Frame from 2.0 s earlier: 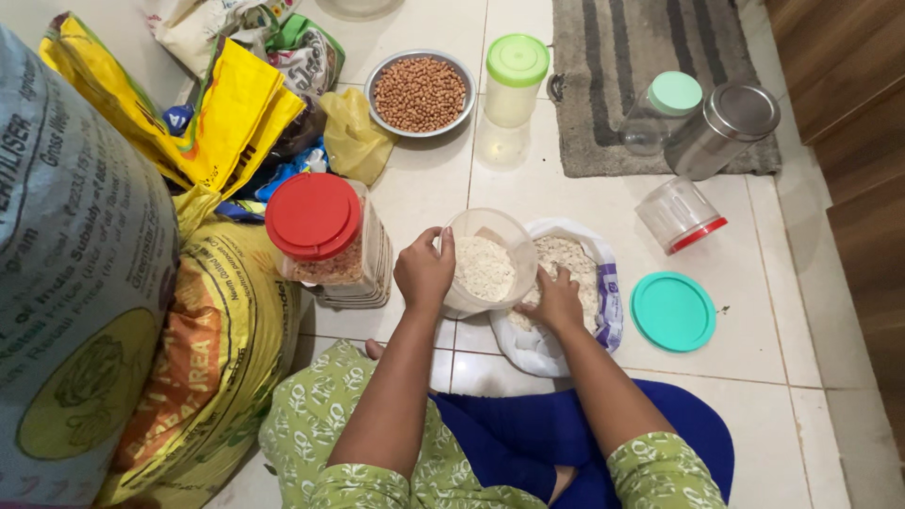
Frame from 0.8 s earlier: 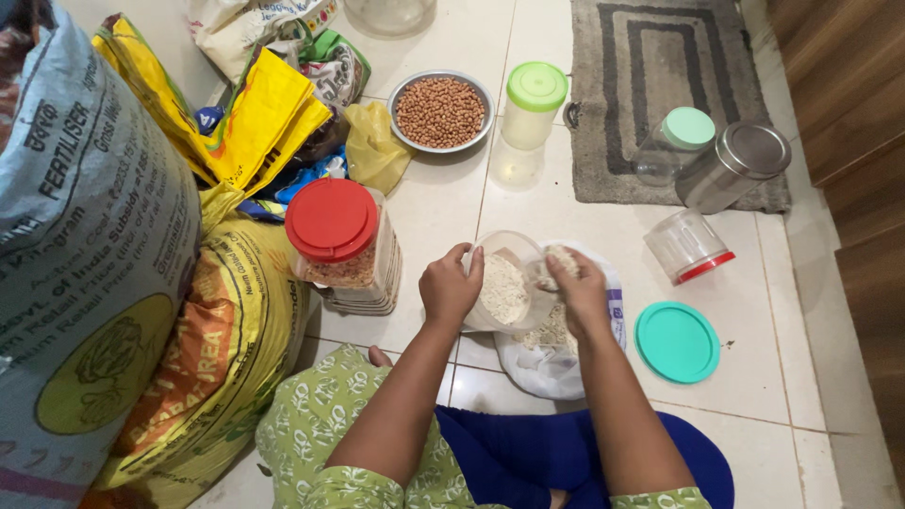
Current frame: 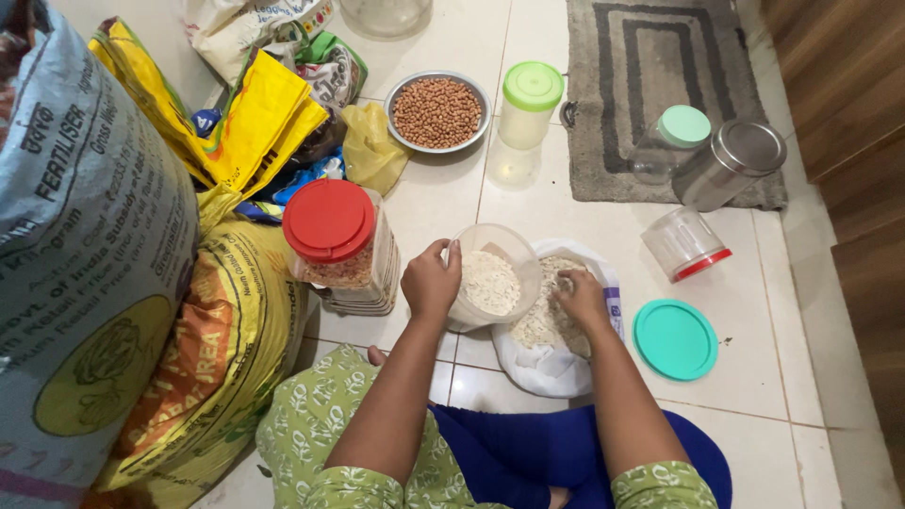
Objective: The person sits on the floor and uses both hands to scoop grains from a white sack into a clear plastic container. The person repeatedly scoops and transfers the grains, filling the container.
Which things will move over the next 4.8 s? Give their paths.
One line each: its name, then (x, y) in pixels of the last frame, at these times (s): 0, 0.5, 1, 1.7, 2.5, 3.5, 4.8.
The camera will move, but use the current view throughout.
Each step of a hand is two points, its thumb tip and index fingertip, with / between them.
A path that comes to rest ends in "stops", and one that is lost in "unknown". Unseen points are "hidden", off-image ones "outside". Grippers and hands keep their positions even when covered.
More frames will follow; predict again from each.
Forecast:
left hand: (457, 243)/(449, 245) (458, 243)/(450, 247) (458, 242)/(451, 247) (465, 244)/(456, 246) (477, 249)/(467, 247) (447, 243)/(441, 243) (465, 246)/(454, 240)
right hand: (551, 290)/(562, 269) (532, 320)/(536, 288) (530, 335)/(546, 282) (555, 291)/(559, 283) (532, 269)/(521, 258) (524, 321)/(524, 294) (558, 296)/(559, 284)

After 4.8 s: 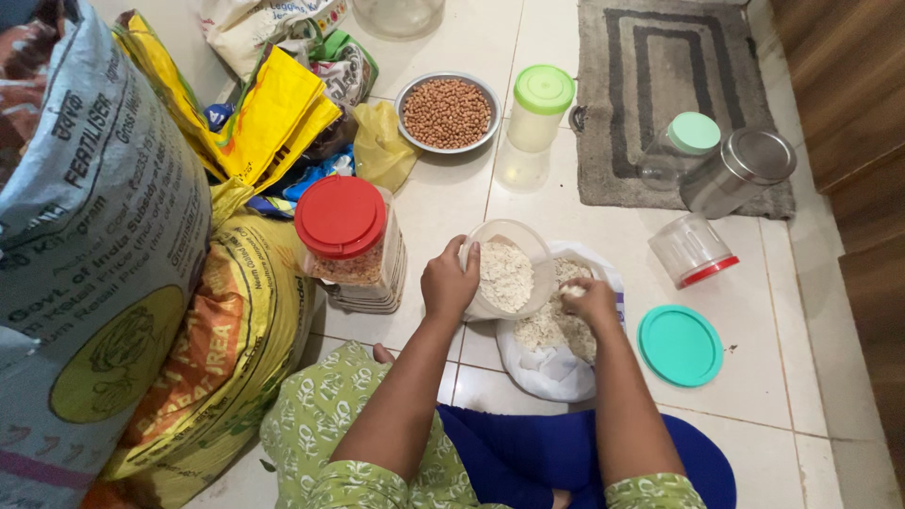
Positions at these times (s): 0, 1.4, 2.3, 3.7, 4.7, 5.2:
clear round plastic container: (506, 270) (480, 252) (476, 252) (476, 250) (477, 251) (484, 253)
left hand: (476, 246)/(464, 239) (439, 242)/(429, 236) (447, 249)/(425, 237) (449, 251)/(422, 238) (449, 252)/(426, 240) (449, 257)/(432, 238)
right hand: (565, 299)/(565, 287) (593, 283)/(617, 257) (598, 325)/(649, 298) (500, 371)/(520, 334) (510, 369)/(516, 350) (527, 335)/(533, 288)

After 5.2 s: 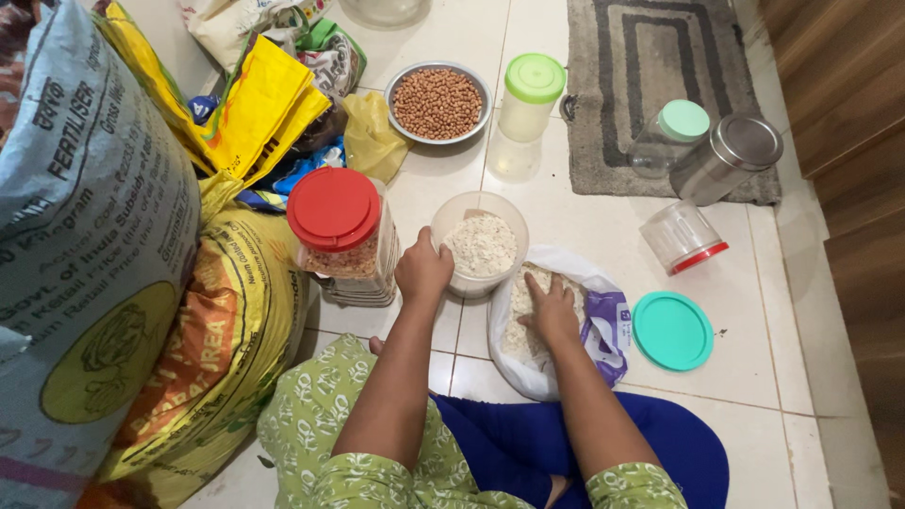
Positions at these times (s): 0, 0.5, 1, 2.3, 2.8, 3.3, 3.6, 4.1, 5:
clear round plastic container: (479, 243) (486, 260) (501, 265) (483, 258) (484, 257) (500, 264) (508, 267) (483, 253) (486, 255)
left hand: (444, 247)/(427, 229) (456, 250)/(443, 232) (481, 247)/(467, 230) (446, 238)/(436, 228) (446, 240)/(437, 228) (472, 247)/(463, 231) (487, 252)/(479, 235) (446, 232)/(437, 224) (449, 235)/(441, 228)
right hand: (523, 324)/(528, 277) (541, 302)/(546, 286) (565, 264)/(567, 251) (520, 318)/(524, 283) (536, 301)/(544, 285) (556, 276)/(561, 260) (514, 273)/(516, 251) (553, 307)/(564, 282) (527, 312)/(533, 284)

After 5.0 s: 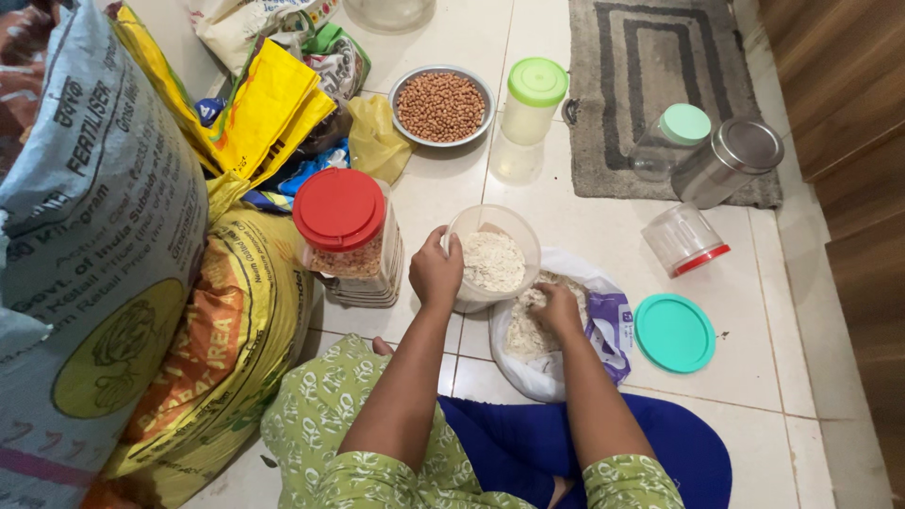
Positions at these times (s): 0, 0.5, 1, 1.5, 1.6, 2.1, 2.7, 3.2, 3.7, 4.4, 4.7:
clear round plastic container: (491, 256) (503, 261) (511, 264) (493, 255) (490, 256) (476, 258) (480, 259) (476, 256) (469, 257) (467, 256) (479, 253)
left hand: (454, 236)/(446, 229) (479, 243)/(465, 230) (493, 249)/(478, 233) (460, 237)/(448, 228) (455, 237)/(445, 227) (436, 237)/(426, 234) (436, 227)/(430, 224) (424, 225)/(432, 218) (428, 221)/(433, 217) (424, 224)/(438, 218) (426, 226)/(439, 221)
right hand: (531, 313)/(537, 285) (569, 289)/(571, 268) (543, 263)/(542, 249) (516, 319)/(532, 273) (514, 323)/(527, 278) (525, 310)/(528, 278) (562, 278)/(547, 282) (570, 271)/(566, 279) (471, 228)/(468, 225) (480, 234)/(472, 221) (461, 271)/(438, 260)

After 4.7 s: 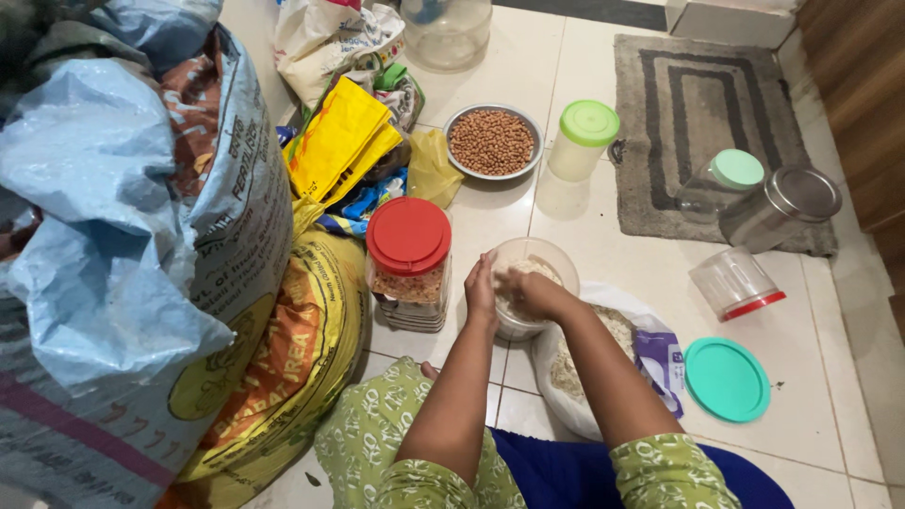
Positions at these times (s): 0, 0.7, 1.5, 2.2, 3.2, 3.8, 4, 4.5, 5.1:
right hand: (513, 302)/(490, 289) (532, 283)/(521, 252) (530, 289)/(520, 269) (562, 338)/(576, 307) (594, 314)/(591, 321) (617, 259)/(602, 266) (588, 236)/(572, 246) (544, 253)/(541, 252) (586, 386)/(595, 336)

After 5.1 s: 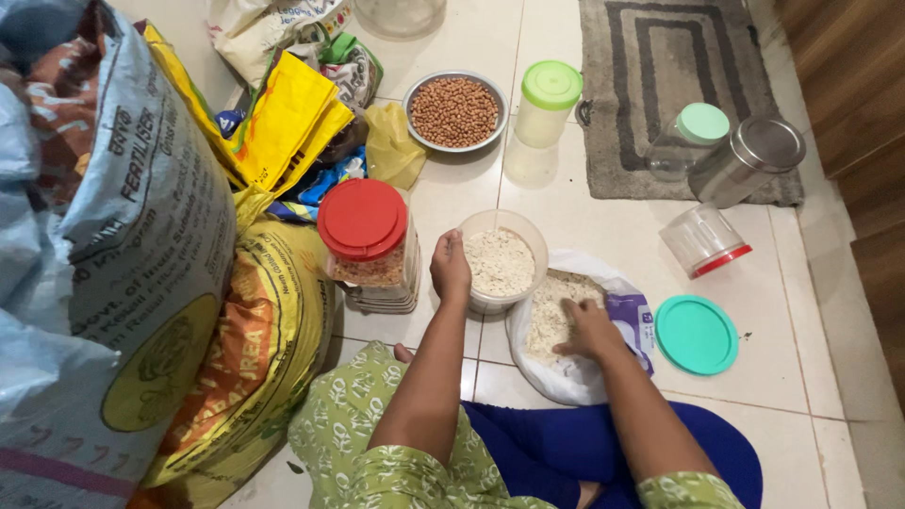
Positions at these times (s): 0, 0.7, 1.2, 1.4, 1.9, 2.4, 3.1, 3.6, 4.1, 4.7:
white and purple grain sack: (578, 327) (578, 327) (578, 327) (578, 327) (578, 327) (578, 327) (596, 300) (580, 327) stops
right hand: (559, 354)/(565, 304) (536, 325)/(542, 288) (546, 308)/(555, 293) (555, 304)/(561, 292) (518, 253)/(524, 237) (561, 277)/(562, 277) (590, 300)/(584, 279) (535, 339)/(539, 328) (545, 316)/(550, 274) (558, 299)/(560, 283)

